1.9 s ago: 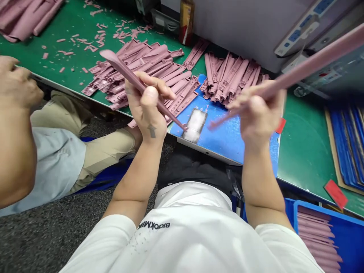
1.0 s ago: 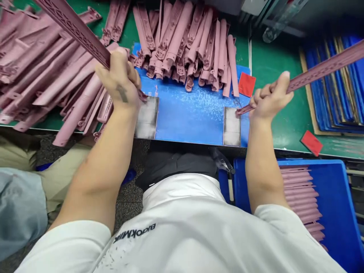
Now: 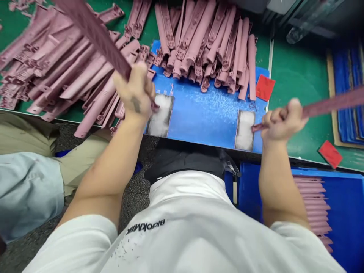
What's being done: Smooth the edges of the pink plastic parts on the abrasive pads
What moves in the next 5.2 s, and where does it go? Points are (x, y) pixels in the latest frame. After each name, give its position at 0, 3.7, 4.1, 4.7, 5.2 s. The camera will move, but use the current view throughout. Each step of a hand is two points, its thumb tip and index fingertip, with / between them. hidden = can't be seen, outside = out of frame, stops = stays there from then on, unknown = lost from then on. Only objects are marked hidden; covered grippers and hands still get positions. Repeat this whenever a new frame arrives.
long pink plastic part: (105, 47) (106, 92) (70, 156) (122, 131) (99, 29)
long pink plastic part: (316, 109) (313, 112) (317, 189) (255, 149) (339, 78)
left hand: (130, 50)/(129, 67) (150, 78)/(143, 96) (159, 129)/(145, 137) (155, 124)/(152, 115) (138, 53)/(138, 75)
right hand: (308, 81)/(292, 107) (280, 105)/(262, 127) (269, 137)/(261, 145) (260, 148)/(257, 135) (296, 80)/(283, 89)

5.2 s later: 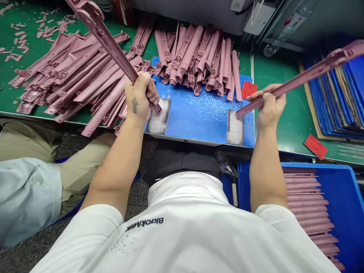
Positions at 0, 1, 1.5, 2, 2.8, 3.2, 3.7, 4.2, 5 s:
long pink plastic part: (117, 55) (123, 50) hidden hidden (148, 52) (143, 64) (145, 49) (146, 48) (198, 60)
long pink plastic part: (296, 82) (289, 78) (280, 74) (272, 66) (274, 74) (276, 83) (275, 69) (285, 66) (274, 159)
left hand: (144, 70)/(143, 87) (151, 63)/(141, 90) unknown
right hand: (266, 85)/(260, 94) (275, 85)/(266, 108) (261, 84)/(260, 105) (248, 71)/(253, 91) (261, 80)/(255, 107) (246, 95)/(250, 118) (257, 75)/(250, 102) (258, 69)/(249, 94) (249, 128)/(238, 131)

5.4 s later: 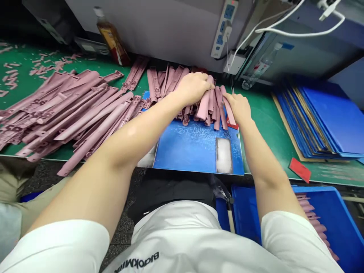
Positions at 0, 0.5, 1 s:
long pink plastic part: (228, 108) (216, 93) (216, 93)
small red square pad: (231, 124) (239, 121) (253, 129)
left hand: (211, 90)/(214, 91) (168, 119)/(182, 112) (55, 139)/(64, 137)
right hand: (226, 101)/(225, 95) (237, 123)/(239, 120) (211, 118)/(212, 115)

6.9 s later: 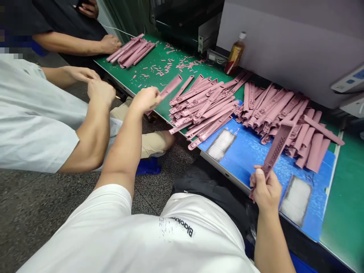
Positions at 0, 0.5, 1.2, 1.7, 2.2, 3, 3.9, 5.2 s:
long pink plastic part: (165, 93) (225, 107) (254, 143) (256, 146) (240, 134) (216, 117) (222, 151) (246, 104)
long pink plastic part: (273, 155) outside (340, 195) (327, 186) outside outside (332, 220) outside
left hand: (169, 98)/(160, 99) (243, 134)/(234, 137) (265, 153)/(233, 156) (263, 152)/(229, 155) unknown
right hand: (259, 169)/(255, 170) outside/(354, 220) (318, 191)/(306, 209) (313, 188)/(302, 204) outside/(331, 219) outside/(344, 231) (311, 222)/(308, 225) outside/(360, 203)

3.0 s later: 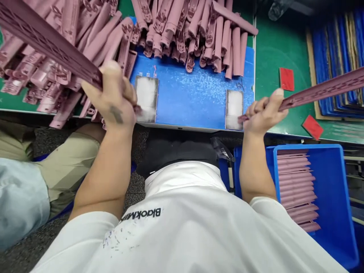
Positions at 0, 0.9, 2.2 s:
long pink plastic part: (60, 49) (136, 107) (113, 2)
long pink plastic part: (307, 96) (257, 109) (314, 47)
left hand: (118, 73)/(106, 94) (141, 117)/(143, 121) (127, 25)/(130, 63)
right hand: (285, 90)/(265, 112) (244, 122)/(246, 125) (306, 51)/(272, 82)

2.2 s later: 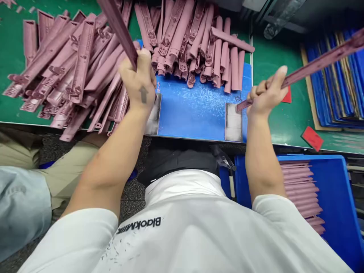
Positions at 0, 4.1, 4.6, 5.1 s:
long pink plastic part: (125, 38) (129, 107) (136, 151) (59, 178)
long pink plastic part: (304, 72) hidden hidden (280, 160)
left hand: (136, 54)/(137, 85) (151, 83)/(143, 115) (149, 116)/(143, 135) (118, 122)/(137, 132)

